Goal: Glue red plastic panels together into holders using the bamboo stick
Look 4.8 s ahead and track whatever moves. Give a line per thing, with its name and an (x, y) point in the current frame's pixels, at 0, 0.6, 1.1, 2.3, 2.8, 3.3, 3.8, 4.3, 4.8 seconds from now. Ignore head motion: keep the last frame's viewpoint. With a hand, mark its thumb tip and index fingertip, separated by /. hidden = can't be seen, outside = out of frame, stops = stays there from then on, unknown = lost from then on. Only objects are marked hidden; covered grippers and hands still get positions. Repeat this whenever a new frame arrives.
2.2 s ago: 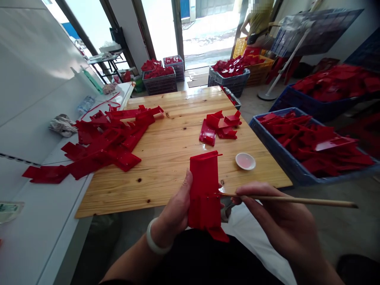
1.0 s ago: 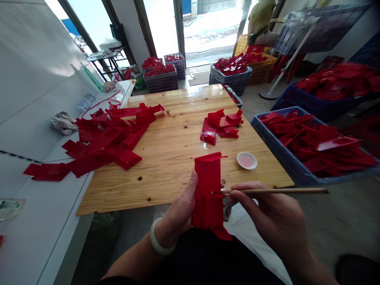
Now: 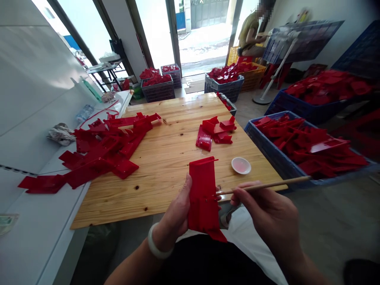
bamboo stick: (263, 186) (269, 184) (285, 173) (263, 161) (267, 165) (273, 179) (288, 214) (279, 215) (276, 213)
red plastic panel: (204, 197) (197, 180) (204, 121) (190, 125) stops
red plastic panel: hidden hidden hidden (156, 173) (162, 169) (180, 175) (199, 191) stops
left hand: (190, 175)/(218, 186) (187, 160)/(206, 169) (199, 118)/(197, 120) (160, 176)/(154, 171) (164, 165)/(157, 154) (169, 166)/(190, 169) (182, 179)/(210, 184) (185, 179)/(213, 187) (185, 178)/(214, 187)
right hand: (232, 187)/(231, 191) (246, 184)/(242, 186) (262, 171)/(259, 170) (251, 166)/(253, 167) (251, 170)/(253, 168) unknown

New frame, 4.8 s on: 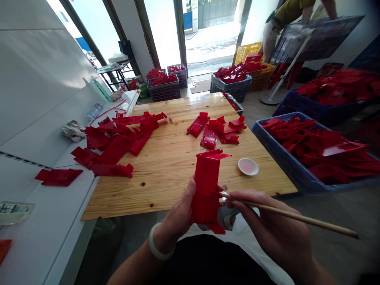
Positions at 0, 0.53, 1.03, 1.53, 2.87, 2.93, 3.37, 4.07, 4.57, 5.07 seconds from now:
bamboo stick: (288, 215) (281, 196) (278, 188) (283, 190) hidden hidden hidden (273, 163) (269, 163) (275, 162)
red plastic panel: (207, 190) (210, 190) (210, 190) (209, 190) (208, 132) (208, 132) (208, 132) hidden hidden hidden
red plastic panel: hidden hidden hidden hidden hidden hidden (149, 126) (191, 174) (192, 181) (196, 180)
left hand: (193, 176)/(221, 186) (196, 176)/(222, 185) (195, 177)/(221, 186) (194, 177)/(220, 186) (169, 116)/(164, 111) (165, 116)/(159, 111) (160, 117)/(156, 116) (184, 163)/(199, 160) (182, 168)/(204, 168) (186, 167)/(211, 175)
right hand: (234, 204)/(228, 197) (236, 193)/(231, 188) (238, 187)/(236, 186) (237, 189)/(235, 185) unknown

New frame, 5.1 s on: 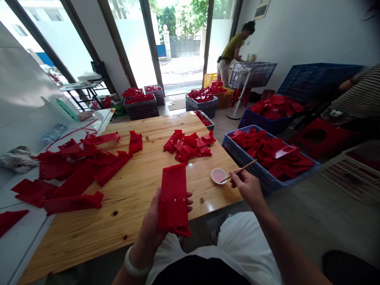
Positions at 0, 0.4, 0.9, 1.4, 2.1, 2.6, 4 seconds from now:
bamboo stick: (239, 171) (259, 195) (249, 209) (245, 206) (239, 198) (243, 200) (267, 190)
red plastic panel: (174, 199) (186, 206) (187, 207) (187, 207) (189, 207) (188, 208) (183, 140)
left hand: (163, 186)/(187, 191) (172, 189)/(200, 201) (169, 191)/(198, 201) (172, 190)/(199, 200) (173, 190)/(196, 196) (174, 189)/(199, 200) (180, 135)/(178, 134)
right hand: (229, 170)/(232, 176) (232, 199)/(229, 193) (215, 209)/(208, 207) (209, 208)/(206, 205) (211, 202)/(208, 199) (213, 202)/(209, 202) (247, 189)/(243, 187)

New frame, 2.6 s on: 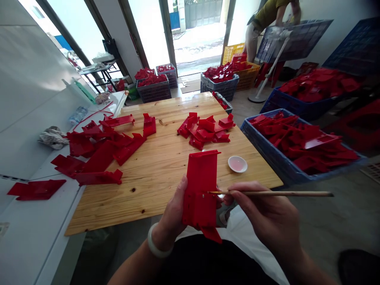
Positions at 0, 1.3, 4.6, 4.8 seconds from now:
bamboo stick: (270, 193) (298, 183) (256, 156) (259, 157)
red plastic panel: (201, 193) (196, 124) hidden hidden
left hand: (187, 173)/(213, 186) (193, 117)/(191, 117) unknown
right hand: (231, 191)/(227, 190) (271, 179)/(264, 177) (243, 155)/(246, 163) (245, 155)/(247, 163)

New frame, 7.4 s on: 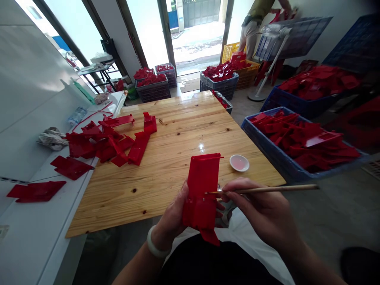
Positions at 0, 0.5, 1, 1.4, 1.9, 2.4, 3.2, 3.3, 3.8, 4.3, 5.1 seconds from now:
bamboo stick: (261, 190) (262, 189) (261, 186) (269, 168) (274, 162) (255, 159) (263, 159) (264, 160) (279, 167) (285, 217) (272, 220)
red plastic panel: (202, 196) (200, 196) (201, 195) (202, 153) (205, 141) stops
red plastic panel: (150, 123) (150, 123) (150, 123) (150, 123) (151, 120) (173, 157) (165, 177) (164, 179) (186, 192) (202, 210) (203, 212)
left hand: (186, 183)/(217, 191) (186, 182)/(215, 194) (187, 181)/(216, 192) (201, 142)/(202, 143) (162, 125)/(157, 123) (163, 166)/(167, 164) (174, 177)/(171, 164) (174, 176)/(171, 168) (177, 171)/(198, 171) (186, 178)/(217, 189) (188, 178)/(218, 191)
right hand: (229, 192)/(224, 192) (228, 192)/(222, 193) (227, 189)/(222, 190) (245, 171)/(243, 167) (258, 160)/(254, 161) (247, 160)/(244, 162) (250, 162)/(250, 163) (250, 163)/(251, 164) (254, 166)/(254, 163) (235, 206)/(230, 200) (224, 207)/(217, 202)

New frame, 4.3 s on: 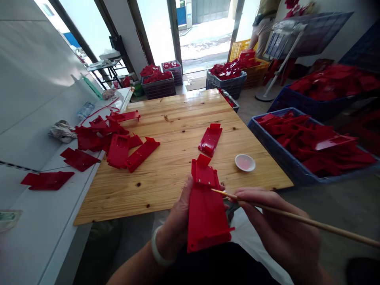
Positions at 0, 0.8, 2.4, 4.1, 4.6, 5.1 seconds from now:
bamboo stick: (294, 217) (280, 220) (270, 192) (264, 160) (266, 156) (272, 159)
red plastic panel: (207, 206) (208, 208) (210, 204) (194, 134) stops
red plastic panel: (119, 150) (119, 150) (119, 150) hidden (123, 166) (123, 166)
red plastic panel: (143, 154) (143, 154) (143, 154) hidden (175, 174) (196, 196)
right hand: (241, 204)/(236, 197) (229, 204)/(223, 198) (233, 189)/(229, 189) (250, 157)/(253, 162) (254, 155)/(256, 162) (255, 159)/(257, 162)

